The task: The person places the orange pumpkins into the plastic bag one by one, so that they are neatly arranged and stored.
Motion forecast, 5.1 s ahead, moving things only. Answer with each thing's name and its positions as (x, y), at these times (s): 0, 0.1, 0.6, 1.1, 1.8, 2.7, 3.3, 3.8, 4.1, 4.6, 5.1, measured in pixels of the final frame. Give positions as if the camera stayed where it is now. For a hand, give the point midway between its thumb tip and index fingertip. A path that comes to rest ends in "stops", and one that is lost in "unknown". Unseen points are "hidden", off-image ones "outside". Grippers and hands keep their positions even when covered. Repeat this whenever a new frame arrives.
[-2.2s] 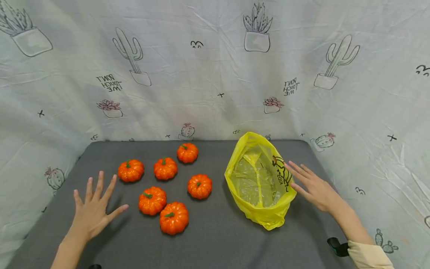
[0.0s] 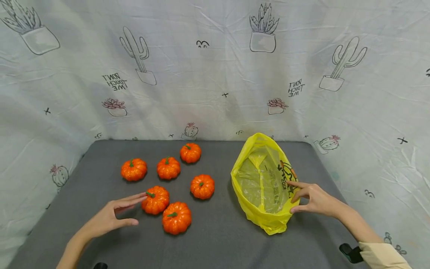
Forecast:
small orange pumpkin: (155, 200) (155, 200) (155, 200) (155, 200) (158, 200) (158, 199) (147, 192) (155, 192) (164, 192) (184, 193) (190, 192)
left hand: (137, 210) (137, 208) (139, 197) (150, 199) (155, 199) (159, 200) (149, 194) (158, 194) (167, 197) (188, 196) (196, 195)

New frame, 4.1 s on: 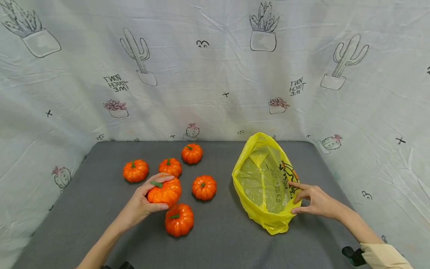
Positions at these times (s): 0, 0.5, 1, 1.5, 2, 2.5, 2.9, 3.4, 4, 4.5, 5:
small orange pumpkin: (165, 192) (185, 193) (191, 191) (209, 186) (223, 178) (230, 178) (239, 174) (256, 173) (267, 162) (266, 156) (265, 151)
left hand: (168, 196) (189, 196) (197, 195) (215, 190) (230, 183) (237, 183) (245, 177) (261, 174) (271, 164) (270, 155) (269, 151)

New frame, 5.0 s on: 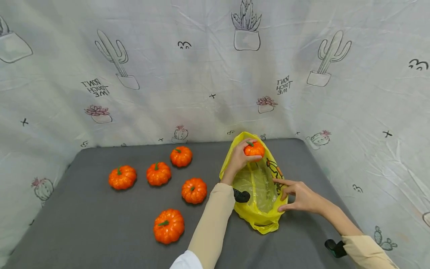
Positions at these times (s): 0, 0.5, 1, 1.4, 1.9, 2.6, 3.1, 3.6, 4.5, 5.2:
small orange pumpkin: (255, 150) (255, 153) (257, 157) (258, 159) stops
left hand: (258, 150) (258, 151) (259, 156) (261, 159) (258, 157) (256, 157) (255, 158) (256, 159) (258, 158) (256, 153)

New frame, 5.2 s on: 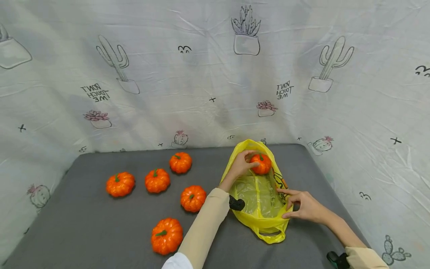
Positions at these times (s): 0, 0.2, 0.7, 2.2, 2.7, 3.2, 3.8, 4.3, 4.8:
left hand: (257, 158) (257, 158) (261, 157) (223, 183) (222, 199) (221, 232) (208, 261) outside outside

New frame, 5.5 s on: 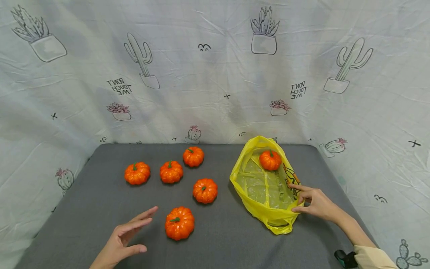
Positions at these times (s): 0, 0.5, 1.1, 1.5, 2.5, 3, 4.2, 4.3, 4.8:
small orange pumpkin: (180, 223) (180, 223) (180, 223) (180, 223) (183, 220) (178, 221) (194, 190) (196, 188) (218, 172)
left hand: (147, 233) (151, 225) (165, 226) (172, 225) (186, 226) (182, 220) (199, 187) (201, 185) (224, 170)

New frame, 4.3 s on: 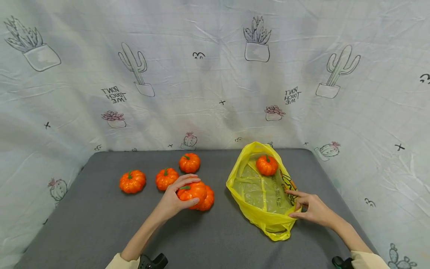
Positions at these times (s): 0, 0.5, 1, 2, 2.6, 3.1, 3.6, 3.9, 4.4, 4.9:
small orange pumpkin: (191, 194) (215, 177) (239, 179) (268, 173) (266, 177) (266, 179) stops
left hand: (198, 192) (221, 175) (244, 178) (274, 173) (273, 175) (272, 180) stops
right hand: (293, 218) (292, 217) (290, 208) (285, 210) stops

